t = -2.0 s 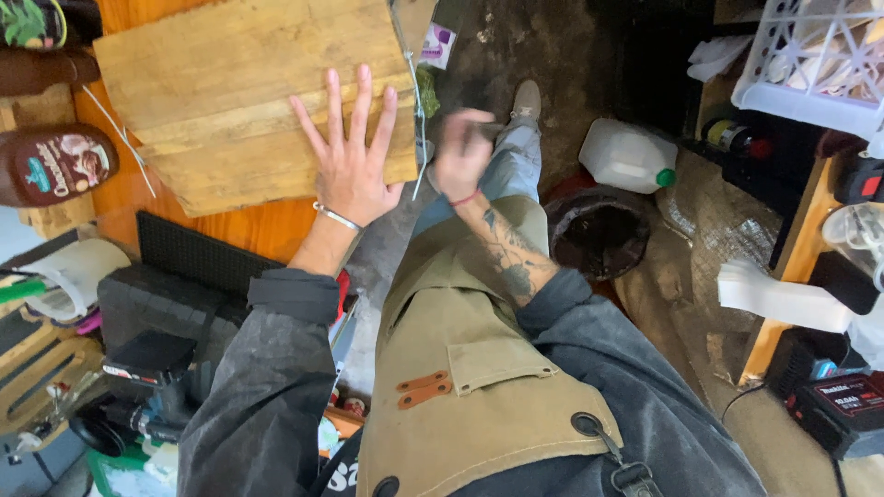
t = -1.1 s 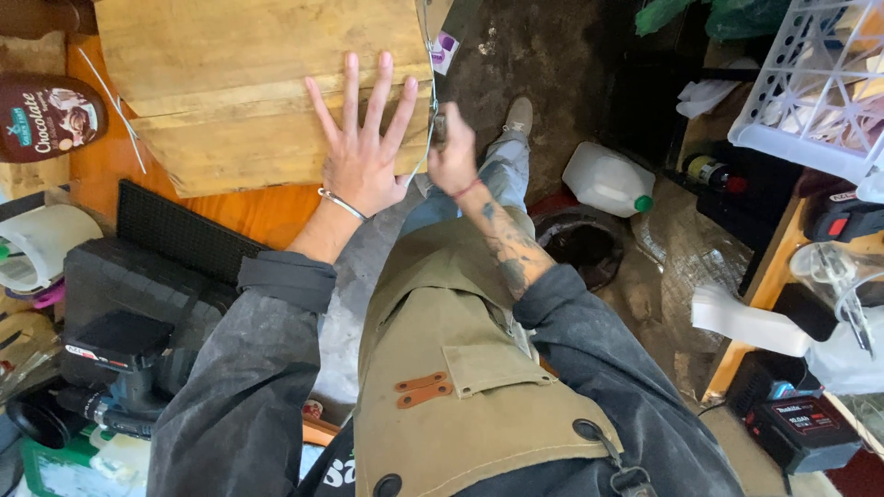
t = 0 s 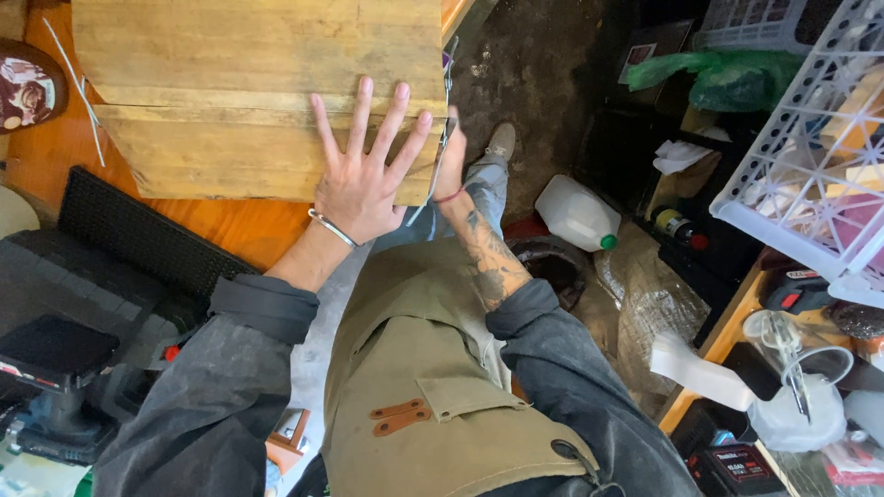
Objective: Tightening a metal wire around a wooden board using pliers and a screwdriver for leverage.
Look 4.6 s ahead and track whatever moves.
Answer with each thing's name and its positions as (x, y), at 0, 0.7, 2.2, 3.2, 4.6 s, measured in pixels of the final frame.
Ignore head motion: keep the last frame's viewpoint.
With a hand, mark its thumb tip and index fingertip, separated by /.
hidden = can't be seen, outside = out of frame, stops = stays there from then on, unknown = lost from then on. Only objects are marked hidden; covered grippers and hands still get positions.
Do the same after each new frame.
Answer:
wooden board: (262, 94) (256, 96) (243, 90) (232, 88) (250, 128)
metal pliers: (449, 133) (496, 127) (434, 108) (512, 173) (491, 112)
twisted metal wire: (446, 124) (446, 124) (446, 124) (446, 124) (442, 105)
left hand: (421, 174)/(431, 111) (422, 173)/(425, 107) (405, 169)/(417, 93) (401, 177)/(419, 85) (405, 168)/(422, 89)
right hand: (430, 119)/(434, 106) (456, 107)/(450, 100) (424, 106)/(421, 89) (515, 178)/(518, 165) (498, 101)/(508, 94)

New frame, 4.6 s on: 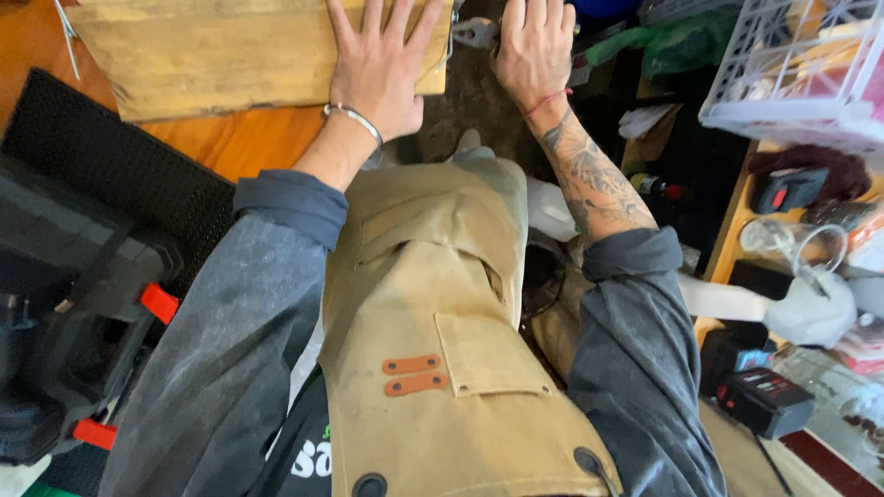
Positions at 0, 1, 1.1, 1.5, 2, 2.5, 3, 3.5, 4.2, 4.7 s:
wooden board: (260, 34) outside outside (241, 3) outside outside outside outside outside outside
metal pliers: (500, 33) (482, 58) (483, 59) (483, 66) (511, 78) (476, 106) (464, 103) (468, 96) (476, 89) (481, 84)
twisted metal wire: (452, 30) (463, 0) outside outside outside outside (454, 37) (456, 27) (438, 27) (445, 21)
left hand: (416, 98)/outside (408, 61)/outside (407, 55)/outside (404, 65)/outside (406, 57)/outside (386, 120)/(441, 27) (392, 128)/(441, 38) (405, 126)/(442, 32) (377, 65)/(431, 27) (377, 80)/(440, 17)
right hand: (508, 19)/(516, 13) (467, 81)/(499, 85) (464, 85)/(498, 91) (458, 87)/(494, 91) (493, 92)/(511, 103) (467, 111)/(490, 111) (458, 111)/(488, 121) (456, 118)/(498, 116) (472, 119)/(494, 102) (468, 109)/(492, 110)

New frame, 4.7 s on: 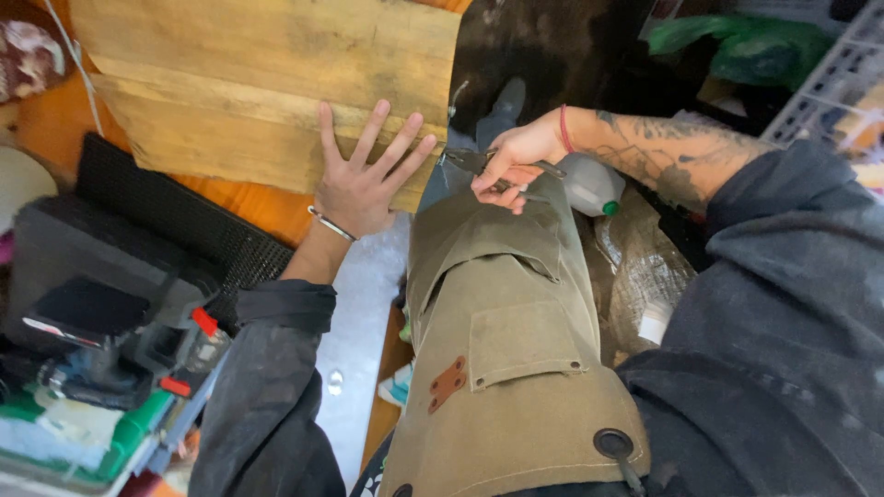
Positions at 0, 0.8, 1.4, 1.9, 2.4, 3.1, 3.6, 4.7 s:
wooden board: (265, 91) (289, 108) (287, 106) (268, 108) (266, 101) (261, 102) (256, 103) (255, 113)
metal pliers: (489, 167) (478, 152) (484, 149) (477, 146) (469, 158) (465, 196) (480, 203) (474, 166)
twisted metal wire: (446, 145) (444, 143) (444, 145) (440, 139) (435, 157) (428, 169) stops
left hand: (384, 176)/(443, 136) (401, 198)/(440, 144) (399, 199)/(442, 147) (392, 199)/(438, 141) (408, 181)/(433, 138) (396, 178)/(426, 139) (402, 191)/(432, 138) (393, 197)/(433, 138)
right hand: (472, 192)/(496, 194) (493, 149)/(492, 145) (486, 132)/(500, 144) (479, 159)/(500, 140) (468, 174)/(491, 175) (447, 219)/(475, 213) (452, 216)/(469, 238) (503, 163)/(498, 167)

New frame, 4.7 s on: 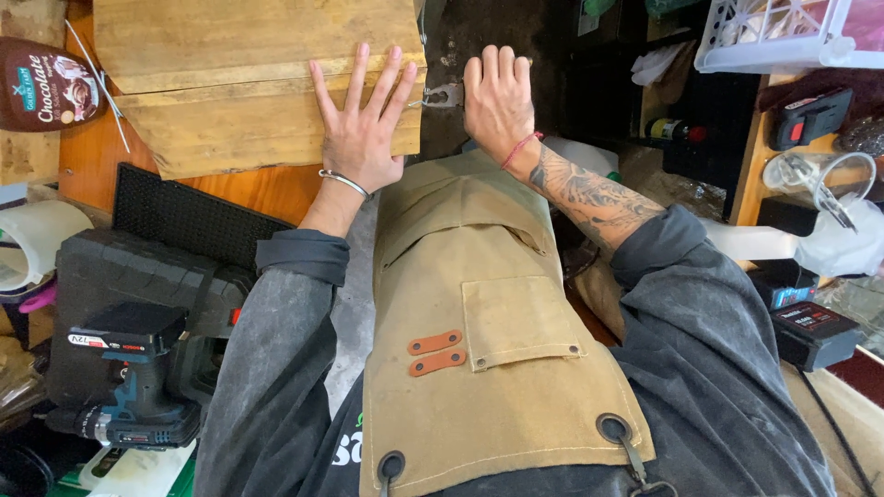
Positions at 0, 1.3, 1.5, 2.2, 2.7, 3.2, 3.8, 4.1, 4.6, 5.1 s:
metal pliers: (459, 94) (457, 103) (457, 101) (458, 104) (453, 80) (464, 53) (453, 39) (441, 35) stops
twisted metal wire: (423, 94) (422, 88) (423, 83) (422, 80) (424, 68) (423, 65) (420, 60) (418, 61) stops
right hand: (484, 80)/(480, 88) (478, 118)/(492, 116) (472, 112)/(490, 117) (472, 120)/(485, 97) (460, 93)/(478, 59) (471, 70)/(490, 43) (464, 58)/(474, 29) (461, 53)/(466, 30) (451, 53)/(462, 22) (466, 43)/(463, 37)

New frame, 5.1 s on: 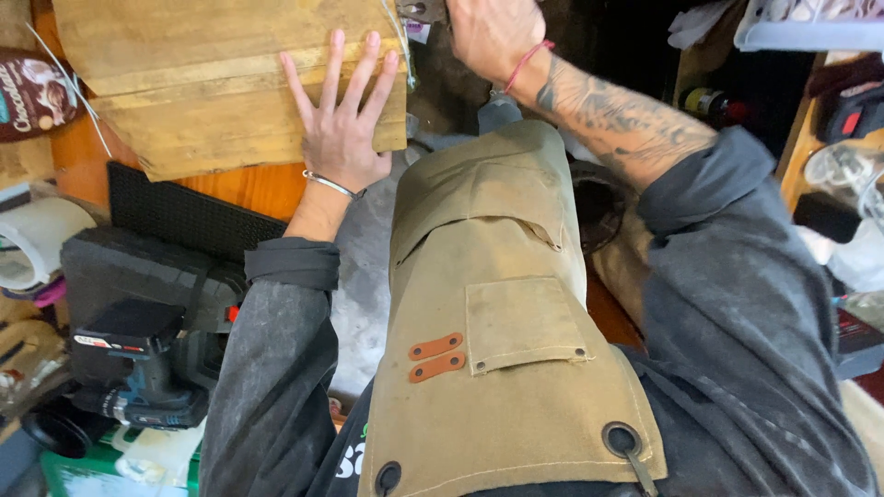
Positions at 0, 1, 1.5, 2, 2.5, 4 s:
wooden board: (232, 75) (243, 50) (242, 60) (220, 21) (217, 26) (220, 34)
metal pliers: (434, 10) (496, 100) (512, 81) (450, 47) (427, 65) (444, 35)
twisted metal wire: (406, 50) (387, 89) (387, 89) (387, 89) (393, 91) (411, 57)
left hand: (380, 144)/(397, 50) (360, 147)/(384, 87) (328, 15)/outside outside outside outside
right hand: (464, 17)/(462, 10) (491, 109)/(496, 127) (503, 92)/(514, 108) (430, 58)/(438, 76) (399, 80)/(407, 83) (413, 51)/(419, 53)

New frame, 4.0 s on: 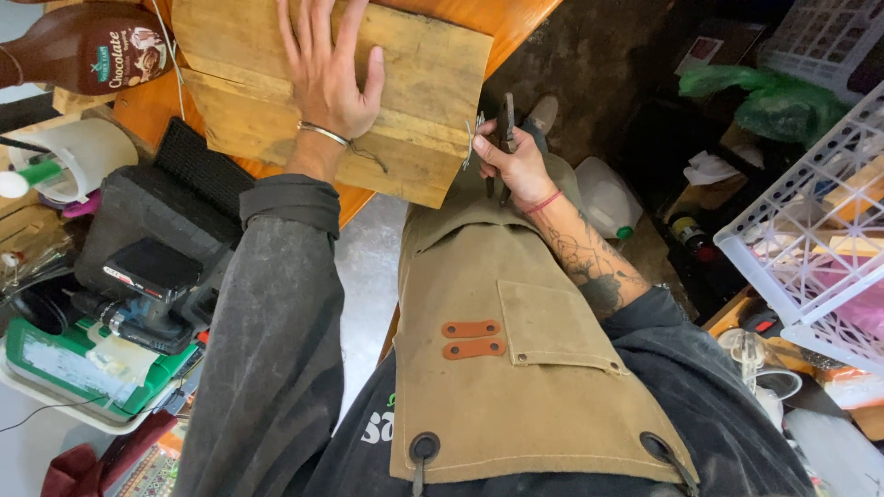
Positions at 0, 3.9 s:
wooden board: (329, 94) (329, 126)
metal pliers: (506, 138) (534, 162)
left hand: (377, 46)/outside (431, 95)/(402, 84)
right hand: (475, 141)/(480, 140) (510, 171)/(518, 195)

